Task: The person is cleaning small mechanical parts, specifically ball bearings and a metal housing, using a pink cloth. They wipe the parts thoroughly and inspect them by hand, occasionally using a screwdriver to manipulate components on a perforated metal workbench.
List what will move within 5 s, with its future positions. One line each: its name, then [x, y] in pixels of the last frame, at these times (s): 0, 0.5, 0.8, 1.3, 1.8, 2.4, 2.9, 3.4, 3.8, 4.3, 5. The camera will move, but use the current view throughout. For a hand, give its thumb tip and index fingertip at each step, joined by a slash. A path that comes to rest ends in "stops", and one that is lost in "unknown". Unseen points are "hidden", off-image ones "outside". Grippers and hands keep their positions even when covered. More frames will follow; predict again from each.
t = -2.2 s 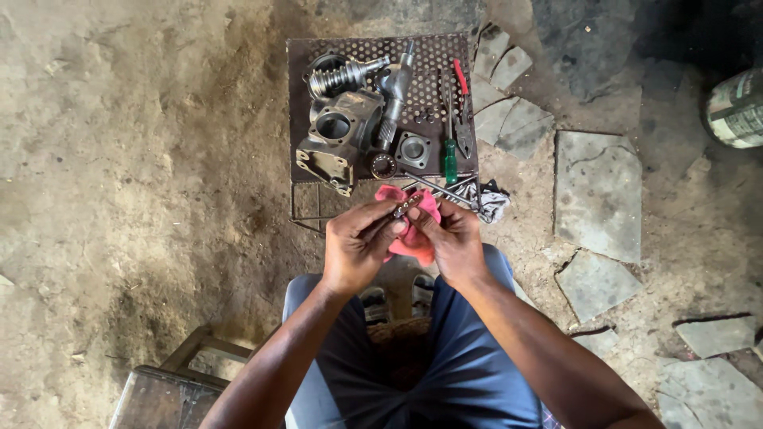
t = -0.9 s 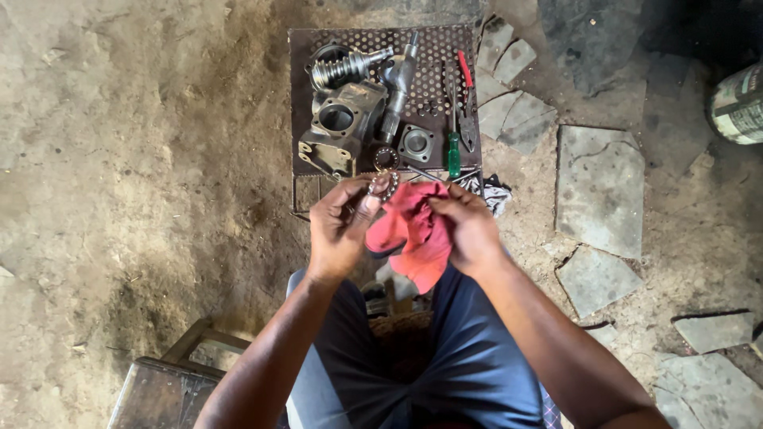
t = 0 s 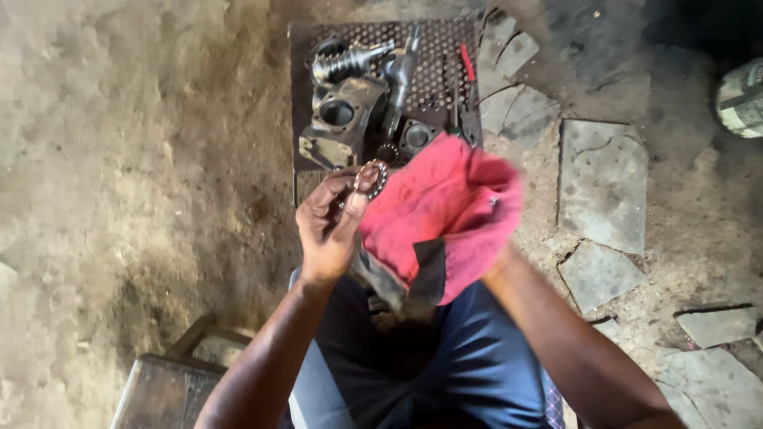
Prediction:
pink cloth: [439, 220] [450, 217] [435, 214] [429, 222] [445, 209] [441, 221] [446, 220] [429, 234] [441, 217] [432, 228] [430, 231]
caged ball bearing ring: [371, 181] [412, 203] [417, 217] [428, 205] [420, 211] [420, 208] [418, 209] [385, 204] [392, 201] [407, 199] [399, 212]
left hand: [362, 193]/[368, 182] [405, 224]/[402, 204] [415, 231]/[415, 212] [420, 231]/[416, 207] [414, 227]/[411, 206] [413, 219]/[409, 201] [410, 221]/[409, 204] [373, 198]/[380, 182] [376, 182]/[396, 169] [399, 210]/[403, 198] [389, 211]/[394, 196]
right hand: [432, 190]/[412, 186] [426, 232]/[426, 222] [430, 228]/[438, 222] [434, 212]/[434, 198] [426, 219]/[432, 207] [428, 211]/[423, 197] [420, 231]/[428, 211] [460, 209]/[421, 220] [474, 199]/[437, 199] [449, 207]/[436, 195] [426, 232]/[429, 210]

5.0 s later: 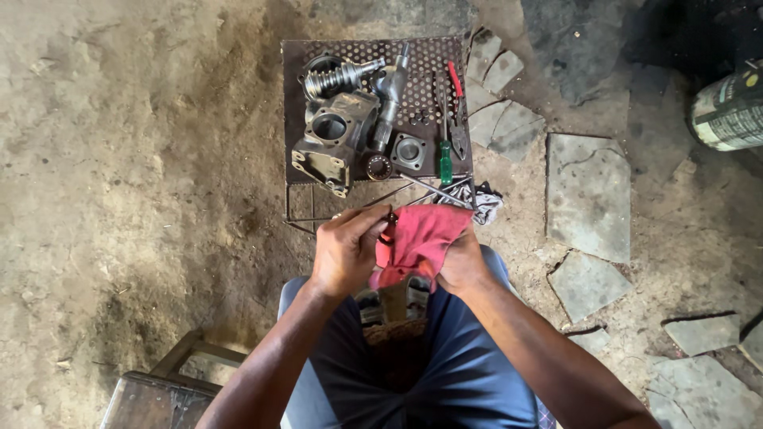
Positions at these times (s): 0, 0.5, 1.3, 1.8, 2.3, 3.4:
pink cloth: [420, 241] [415, 245] [368, 214] [398, 215] [390, 245] [403, 292]
caged ball bearing ring: [389, 223] [365, 214] [395, 217] [404, 221] [405, 208] [386, 233]
left hand: [379, 222]/[384, 207] [361, 215]/[373, 196] [381, 214]/[381, 201] [390, 224]/[391, 198] [391, 223]/[400, 212] [393, 222]/[419, 233]
right hand: [415, 242]/[418, 220] [420, 233]/[420, 215] [405, 231]/[407, 220] [415, 230]/[413, 221] [419, 219]/[422, 186] [400, 251]/[424, 178]

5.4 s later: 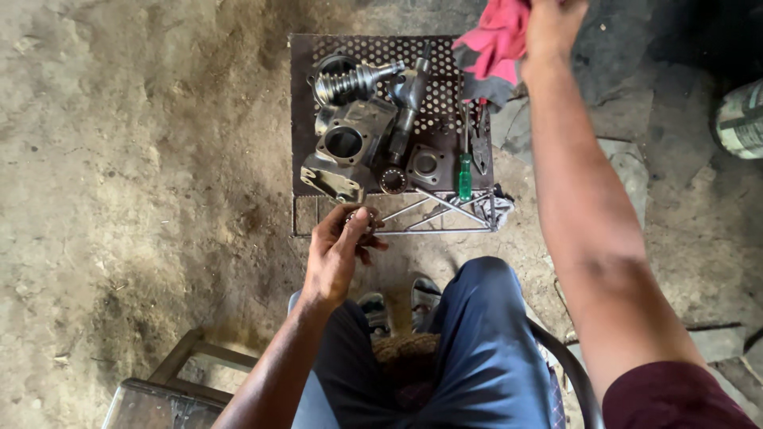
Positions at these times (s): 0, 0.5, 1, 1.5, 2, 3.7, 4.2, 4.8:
pink cloth: hidden [455, 49] [483, 31] [459, 53] stops
left hand: [360, 212]/[373, 216] [364, 212]/[375, 217] [364, 211]/[375, 215] [350, 216]/[376, 209] [356, 211]/[381, 204] [332, 203]/[368, 205] [340, 210]/[369, 211] [344, 213]/[374, 201]

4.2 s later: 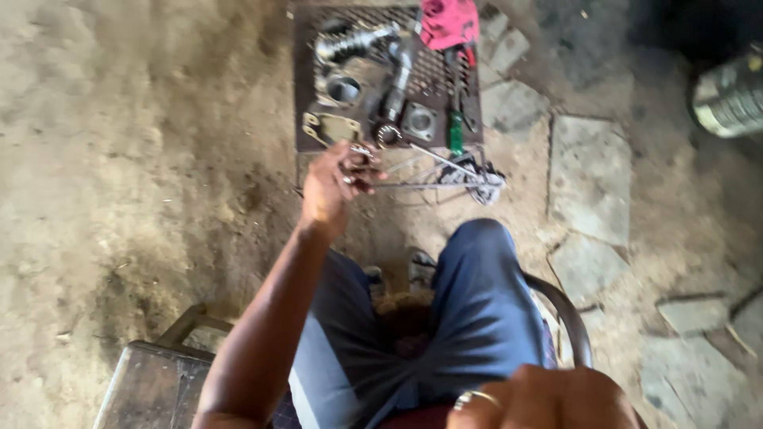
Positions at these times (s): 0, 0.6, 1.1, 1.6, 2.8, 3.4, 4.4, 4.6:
caged ball bearing ring: [361, 157] [366, 150] [385, 163] [384, 167] [381, 174] stops
left hand: [341, 144]/[367, 150] [345, 145]/[371, 138] [377, 154]/[378, 141] [382, 164]/[385, 144] [385, 171]/[385, 155] stops

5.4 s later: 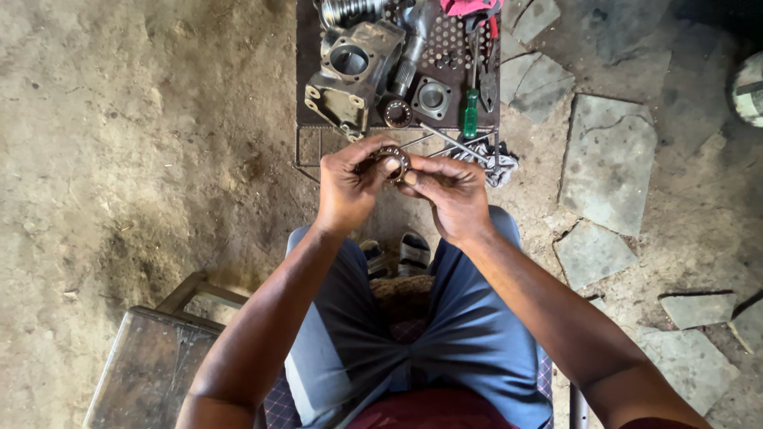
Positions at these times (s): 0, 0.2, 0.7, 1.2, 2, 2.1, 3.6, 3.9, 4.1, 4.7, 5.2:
left hand: [396, 162]/[395, 143] [395, 161]/[397, 142] [398, 166]/[399, 148] [405, 187]/[399, 127] [396, 179]/[399, 131] stops

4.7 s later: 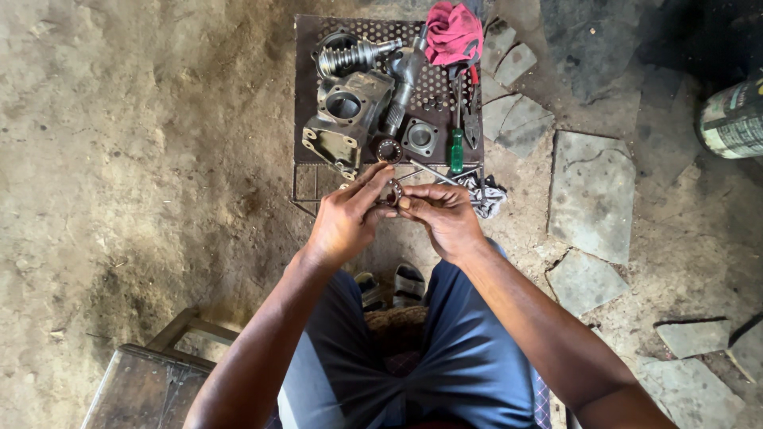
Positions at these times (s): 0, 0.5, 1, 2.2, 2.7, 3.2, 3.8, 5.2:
right hand: [409, 203]/[403, 190] [410, 203]/[404, 190] [405, 206]/[395, 199] [420, 142]/[416, 131] [437, 143]/[430, 140] [419, 197]/[413, 188] [416, 202]/[410, 193] [416, 202]/[410, 195]

